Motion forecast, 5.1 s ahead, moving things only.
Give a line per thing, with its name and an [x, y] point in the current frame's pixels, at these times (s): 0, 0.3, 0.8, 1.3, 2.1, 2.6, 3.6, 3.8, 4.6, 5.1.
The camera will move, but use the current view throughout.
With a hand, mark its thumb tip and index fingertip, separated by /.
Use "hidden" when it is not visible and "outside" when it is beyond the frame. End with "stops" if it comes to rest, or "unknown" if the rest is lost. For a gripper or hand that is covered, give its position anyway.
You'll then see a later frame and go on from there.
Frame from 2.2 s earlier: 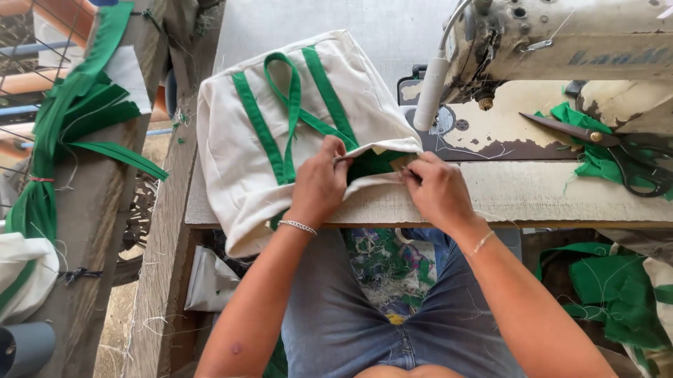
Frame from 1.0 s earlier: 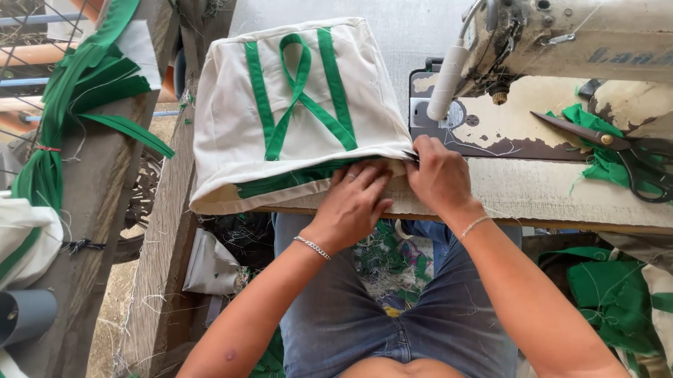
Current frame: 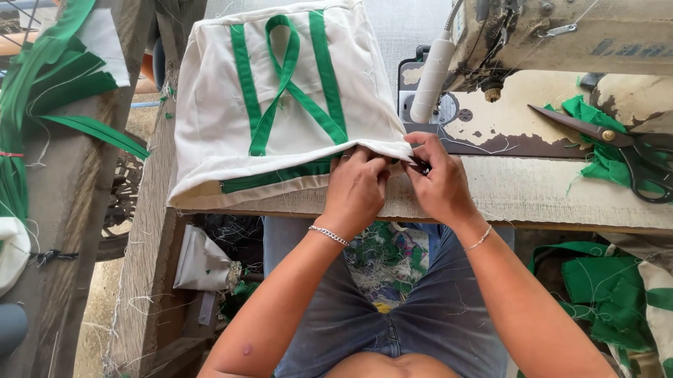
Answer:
white tote bag with green handles: [288, 105] [285, 105] [281, 106] [274, 107] [282, 109] [285, 105] stops
small black thread snips: [419, 164] [414, 161] [395, 189] [397, 180] [404, 181] [402, 183] [378, 187] [376, 186] [391, 181] [385, 185]
left hand: [387, 174]/[385, 171] [371, 165]/[372, 166] [365, 167]/[364, 171] [322, 177]/[327, 204] [350, 167]/[356, 173] [370, 170]/[372, 170] [355, 175]/[355, 175] [353, 176]/[353, 176] [361, 177]/[353, 172] [353, 177]/[351, 177]
right hand: [402, 164]/[403, 142] [408, 162]/[407, 143] [392, 196]/[395, 180] [393, 183]/[396, 173] [399, 187]/[403, 169] [399, 191]/[403, 178] [377, 195]/[377, 180] [376, 195]/[376, 180] [390, 188]/[391, 175] [384, 193]/[386, 178]

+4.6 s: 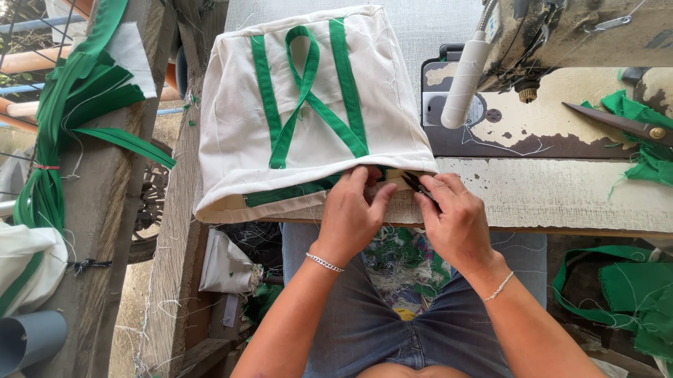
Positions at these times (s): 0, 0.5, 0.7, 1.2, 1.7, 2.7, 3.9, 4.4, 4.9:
white tote bag with green handles: [311, 113] [312, 112] [313, 111] [313, 110] [313, 111] [316, 113] [315, 118] [300, 126] [293, 128]
small black thread snips: [419, 186] [413, 190] [413, 190] [406, 193] [409, 189] [448, 161] [460, 173] [482, 170] [436, 191]
left hand: [388, 183]/[379, 177] [379, 182]/[377, 182] [389, 189]/[383, 185] [378, 182]/[380, 189] [377, 186]/[377, 194] [420, 172]/[416, 171] [408, 197]/[405, 179] [386, 218]/[382, 197] [375, 234]/[367, 206]
right hand: [418, 193]/[419, 180] [412, 198]/[414, 183] [411, 197]/[414, 184] [407, 199]/[407, 184] [410, 197]/[408, 186] [435, 165]/[432, 167] [439, 170]/[445, 162] [460, 165]/[462, 172] [413, 196]/[422, 202]

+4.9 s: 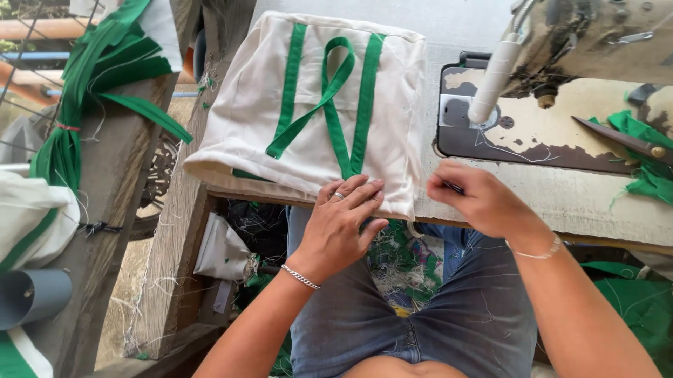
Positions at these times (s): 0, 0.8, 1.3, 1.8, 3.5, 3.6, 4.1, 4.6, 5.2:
white tote bag with green handles: [321, 113] [317, 114] [323, 118] [293, 113] [328, 96] [337, 97] [348, 112] stops
small black thread snips: [452, 187] [532, 275] [420, 134] [615, 246] hidden hidden [446, 186] [426, 182] [405, 177]
left hand: [390, 223]/[384, 197] [409, 235]/[390, 199] [384, 227]/[395, 227] [292, 173]/[283, 169] [333, 140]/[339, 111] [337, 145]/[344, 116] [340, 157]/[351, 128] stops
right hand: [430, 190]/[438, 197] [502, 276]/[498, 273] [410, 133]/[412, 124] [604, 218]/[586, 233] [611, 250]/[618, 232] [539, 244]/[548, 219] [427, 191]/[428, 196] [594, 257]/[598, 251] [387, 175]/[389, 177]

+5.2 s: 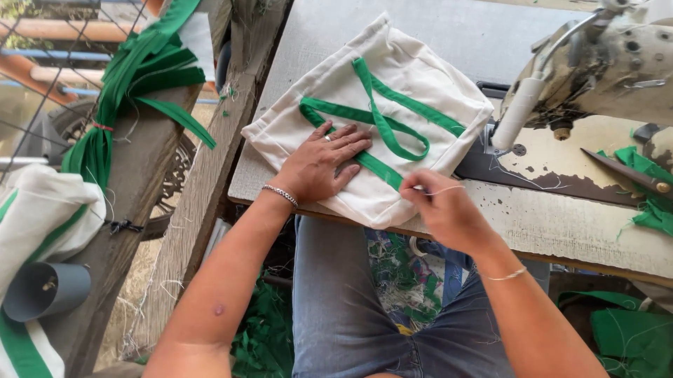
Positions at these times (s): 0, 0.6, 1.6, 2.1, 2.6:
white tote bag with green handles: [373, 126] [373, 126] [406, 175] [404, 163] [399, 164]
small black thread snips: [423, 192] [401, 231] [533, 233] [484, 285] [462, 250]
left hand: [358, 169]/[372, 144] [360, 169]/[371, 142] [330, 191]/[348, 156] [342, 154]/[379, 124] [436, 247]/[439, 246]
right hand: [406, 189]/[407, 191] [409, 226]/[393, 220] [510, 220]/[513, 235] [461, 275]/[458, 284] [450, 264]/[458, 238]

